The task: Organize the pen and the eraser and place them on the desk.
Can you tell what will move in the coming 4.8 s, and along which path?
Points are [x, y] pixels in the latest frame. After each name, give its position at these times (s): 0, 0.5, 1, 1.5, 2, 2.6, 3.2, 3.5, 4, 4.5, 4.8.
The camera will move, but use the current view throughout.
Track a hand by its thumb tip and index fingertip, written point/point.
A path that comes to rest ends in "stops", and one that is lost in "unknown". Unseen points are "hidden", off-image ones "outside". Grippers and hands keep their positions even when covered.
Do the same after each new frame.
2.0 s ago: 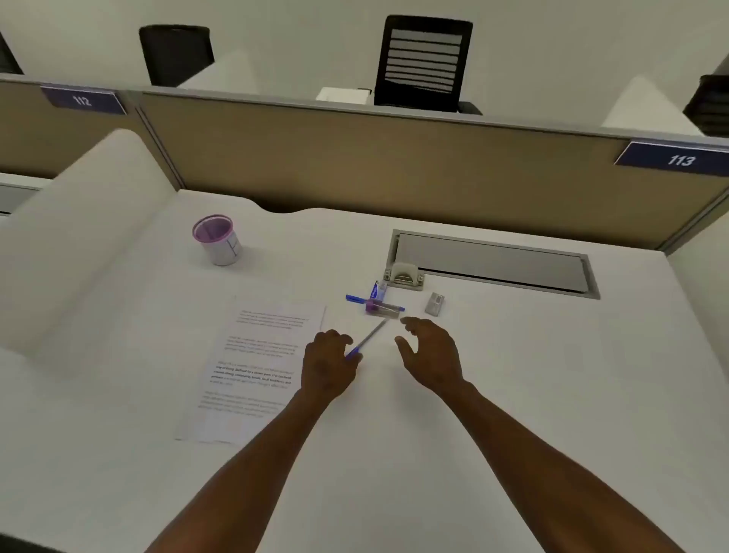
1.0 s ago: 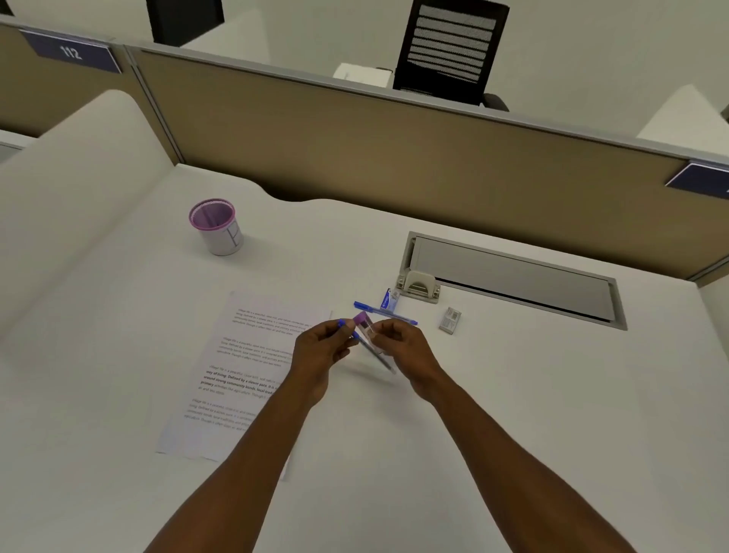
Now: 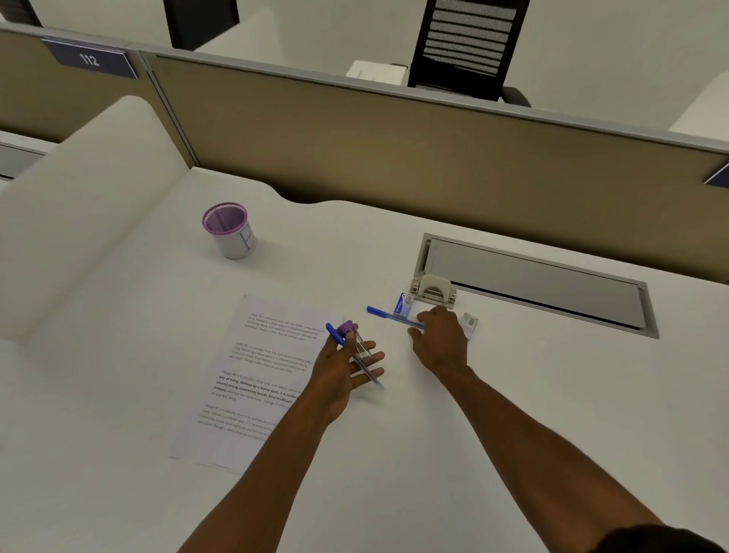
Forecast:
clear pen with blue cap: [353, 355] [338, 337] [322, 275] [323, 252] [331, 248] [327, 252] [317, 255] stops
blue pen: [395, 317] [341, 335] [328, 281] [330, 253] [336, 247] [328, 262] stops
small lead case with purple cap: [357, 341] [345, 327] [341, 283] [338, 247] [344, 250] [339, 253] stops
eraser in blue and white sleeve: [403, 304] [403, 304] [403, 304] [403, 304] [403, 304] [403, 304] [403, 304] [407, 308] [406, 299] [327, 265] [293, 245]
eraser in blue and white sleeve: [469, 325] [469, 325] [469, 325] [469, 325] [469, 325] [469, 325] [469, 325] [466, 323] [454, 316] [369, 276] [352, 262]
left hand: [357, 333]/[367, 335] [358, 328]/[352, 317] [332, 259]/[338, 270] [336, 243]/[334, 248] [338, 252]/[323, 249] [322, 250]/[320, 247] [367, 262]/[364, 251] [422, 316]/[403, 293] [408, 302]/[399, 292] [337, 265]/[324, 256] [298, 246]/[287, 242]
right hand: [411, 326]/[418, 317] [354, 352]/[355, 347] [336, 273]/[323, 274] [336, 249]/[336, 254] [341, 248]/[346, 253] [335, 250]/[341, 259] [409, 282]/[406, 284] [441, 317]/[471, 309] [452, 310]/[459, 309] [372, 277]/[374, 274] [351, 260]/[356, 264]

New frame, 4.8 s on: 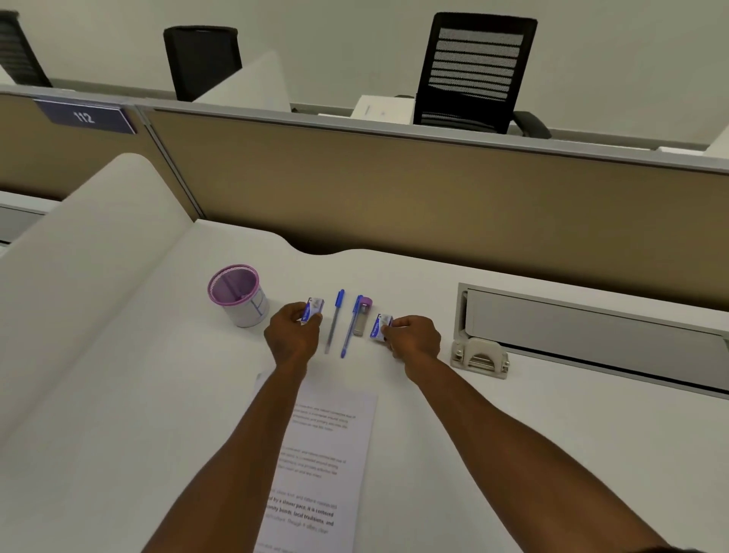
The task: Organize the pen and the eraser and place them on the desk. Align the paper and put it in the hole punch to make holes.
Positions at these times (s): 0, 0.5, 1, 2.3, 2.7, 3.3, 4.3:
eraser in blue and white sleeve: [312, 309] [326, 315] [336, 315] stops
left hand: [319, 313]/[305, 308] [336, 316]/[319, 312] [334, 320]/[329, 313] [401, 409]/[383, 377] [385, 508]/[361, 464] outside/[216, 531] [229, 507]/[207, 495]
right hand: [381, 324]/[386, 329] [388, 320]/[387, 331] [380, 328]/[382, 325] [424, 407]/[450, 362] [393, 507]/[419, 434] outside/[333, 498] outside/[352, 509]

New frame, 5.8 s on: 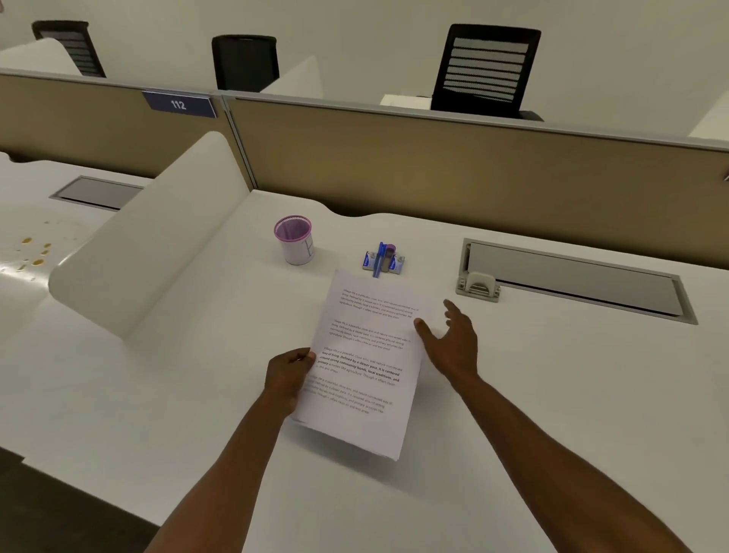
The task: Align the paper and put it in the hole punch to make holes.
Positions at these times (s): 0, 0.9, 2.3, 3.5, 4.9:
printed paper sheets: [363, 357] [420, 373] [453, 349] [474, 343] [471, 335]
left hand: [315, 357]/[317, 354] [344, 325]/[333, 321] [385, 314]/[383, 302] [410, 306]/[403, 300] [412, 298]/[409, 290]
right hand: [417, 320]/[447, 303] [466, 341]/[462, 338] [526, 339]/[519, 343] [546, 336]/[540, 345] [545, 325]/[536, 335]

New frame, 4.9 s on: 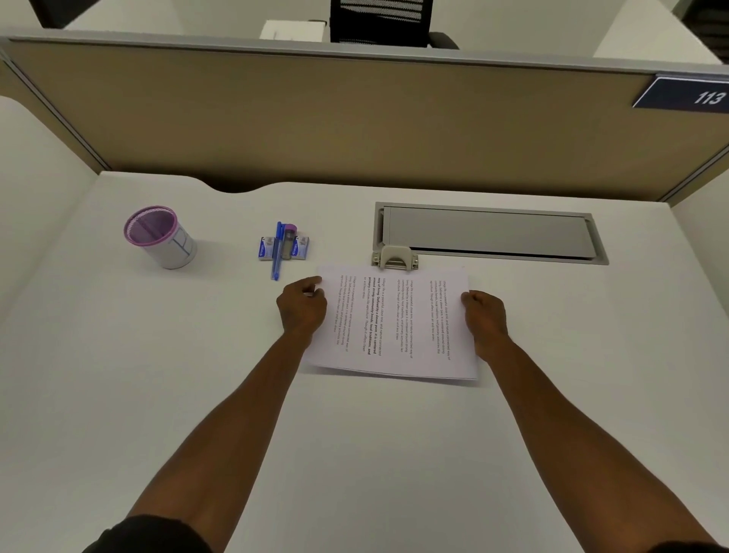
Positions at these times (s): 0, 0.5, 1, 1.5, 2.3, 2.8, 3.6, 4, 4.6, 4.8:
left hand: [319, 290]/[316, 280] [327, 290]/[324, 281] [324, 276]/[327, 269] [320, 273]/[326, 268] [323, 271]/[317, 261] [322, 272]/[316, 263] [322, 273]/[316, 264] [359, 287]/[351, 262] [365, 299]/[353, 266] [365, 298]/[353, 266]
right hand: [466, 295]/[459, 308] [472, 299]/[466, 300] [473, 288]/[467, 300] [470, 281]/[465, 288] [473, 279]/[472, 275] [472, 281]/[473, 276] [466, 283]/[470, 280] [453, 275]/[462, 263] [408, 273]/[394, 245] [408, 274]/[393, 246]

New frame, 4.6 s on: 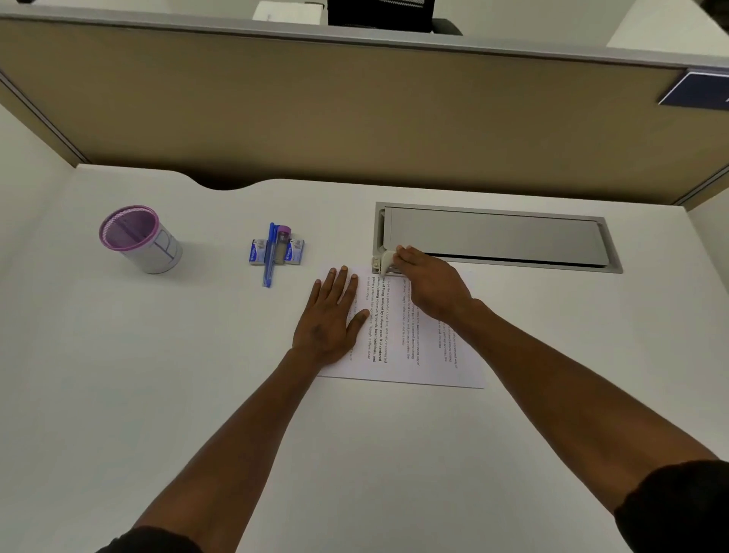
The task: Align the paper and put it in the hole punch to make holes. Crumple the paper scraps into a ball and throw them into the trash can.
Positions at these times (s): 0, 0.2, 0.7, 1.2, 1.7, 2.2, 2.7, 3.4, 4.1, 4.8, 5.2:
printed paper sheets: [398, 323] [398, 323] [398, 323] [398, 323] [398, 323] [398, 323] [397, 324] [386, 353] [359, 357] [327, 309] [298, 302]
left hand: [365, 310]/[352, 273] [365, 309]/[352, 273] [365, 310]/[352, 273] [365, 310]/[351, 274] [365, 311]/[352, 273] [364, 297]/[348, 264] [367, 276]/[367, 262] [355, 298]/[353, 288] [298, 325]/[296, 321] [259, 335]/[255, 321] [229, 317]/[227, 297]
right hand: [411, 281]/[396, 251] [410, 282]/[395, 252] [406, 278]/[393, 253] [399, 276]/[392, 264] [426, 261]/[436, 242] [441, 287]/[458, 265] [437, 289]/[446, 270] [425, 311]/[438, 292] [437, 355]/[477, 345] [365, 330]/[364, 314] [352, 313]/[351, 292]

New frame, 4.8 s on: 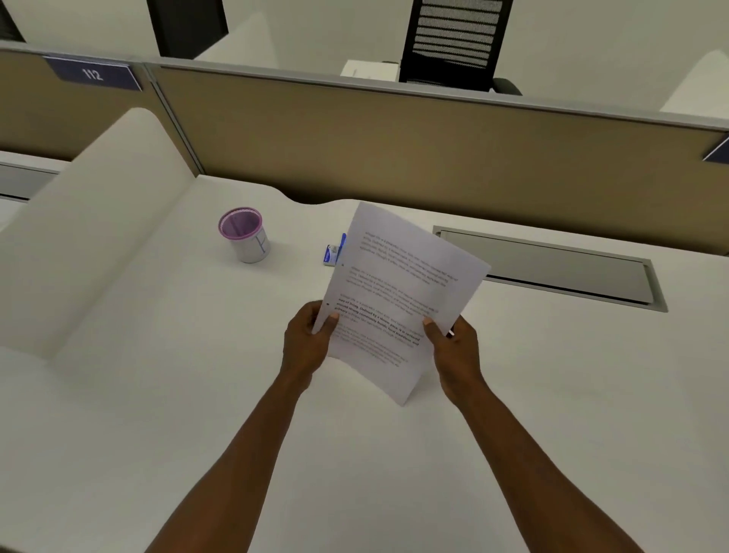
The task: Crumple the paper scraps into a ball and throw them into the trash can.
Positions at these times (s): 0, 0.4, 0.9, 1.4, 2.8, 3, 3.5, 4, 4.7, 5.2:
printed paper sheets: [393, 299] [376, 285] [376, 292] [367, 291] [365, 288] [365, 287] [359, 260] [342, 266] [285, 328] [256, 348]
left hand: [335, 313]/[332, 303] [319, 292]/[322, 275] [318, 299]/[323, 290] [315, 294]/[325, 292] [325, 293]/[329, 281] [327, 298]/[328, 283] [310, 280]/[310, 276] [278, 287]/[289, 282] [228, 330]/[236, 328] [208, 348]/[205, 340]
right hand: [423, 319]/[424, 305] [417, 300]/[419, 282] [424, 301]/[428, 293] [423, 290]/[425, 276] [403, 290]/[403, 275] [399, 297]/[403, 281] [397, 276]/[396, 264] [379, 281]/[383, 266] [327, 324]/[322, 315] [293, 342]/[292, 333]

